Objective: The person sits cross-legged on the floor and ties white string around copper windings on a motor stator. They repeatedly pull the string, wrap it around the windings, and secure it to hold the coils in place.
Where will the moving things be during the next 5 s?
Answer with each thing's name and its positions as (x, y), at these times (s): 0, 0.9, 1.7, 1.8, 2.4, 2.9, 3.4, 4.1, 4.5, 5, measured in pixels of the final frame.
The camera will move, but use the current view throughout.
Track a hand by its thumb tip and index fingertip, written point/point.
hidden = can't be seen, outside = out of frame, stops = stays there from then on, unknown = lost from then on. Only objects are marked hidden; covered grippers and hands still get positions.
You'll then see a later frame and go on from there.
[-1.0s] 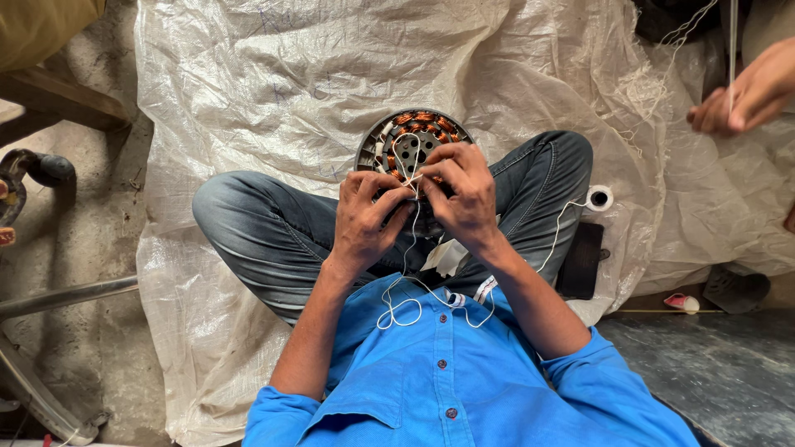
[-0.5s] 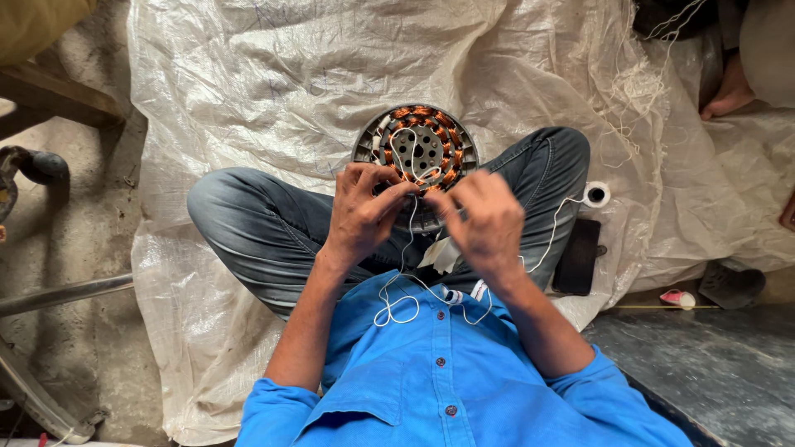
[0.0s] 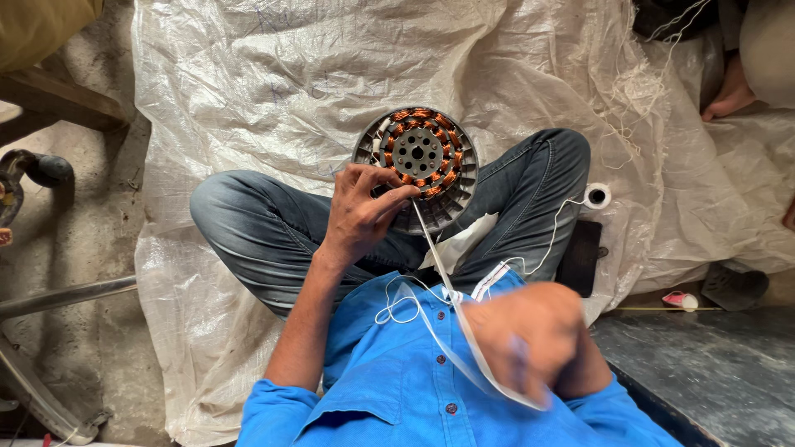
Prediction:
white string: (447, 283) (425, 302) (421, 295) (420, 287) (422, 268) (438, 261) (425, 283) (379, 212) (318, 208) (319, 211)
left hand: (403, 204)/(414, 190) (400, 208)/(411, 193) (402, 202)/(404, 189) (403, 199)/(403, 188) (395, 194)/(398, 184) (418, 257)/(428, 244) (418, 284)/(419, 234) (421, 280)/(414, 231) (127, 203)/(157, 199) (383, 253)/(386, 246)
right hand: (454, 305)/(453, 287) (430, 222)/(435, 215) (421, 251)/(412, 247) (423, 251)/(414, 248) (426, 269)/(420, 263) (475, 289)/(468, 288) (433, 275)/(430, 266) (430, 260)/(433, 249) (492, 208)/(495, 201) (431, 248)/(432, 236)

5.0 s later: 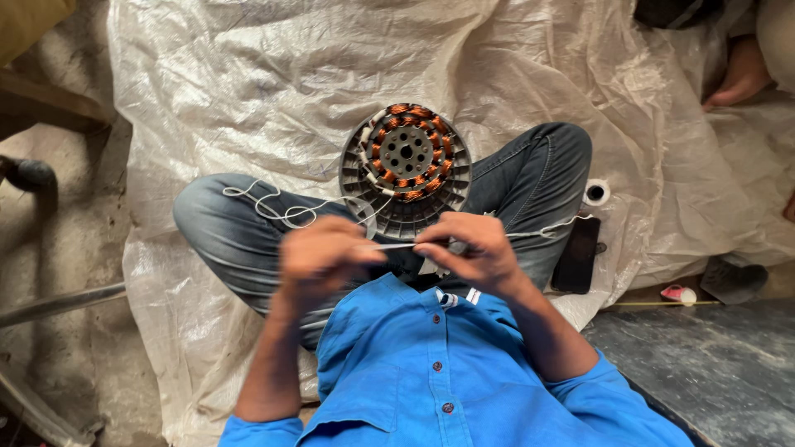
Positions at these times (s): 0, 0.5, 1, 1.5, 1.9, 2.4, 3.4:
white string: (304, 214) (293, 210) (306, 215) (293, 214) (295, 214) (293, 212) (282, 210)
left hand: (372, 256)/(374, 249) (411, 276)/(403, 240) (268, 225)/(255, 201) (409, 250)/(412, 226) (448, 274)/(442, 249) (408, 243)/(402, 212) (379, 208)/(371, 201)
right hand: (421, 251)/(421, 238) (422, 265)/(424, 254) (470, 229)/(469, 217) (426, 233)/(422, 217) (446, 216)/(440, 200) (433, 229)/(427, 219) (431, 190)/(435, 187)

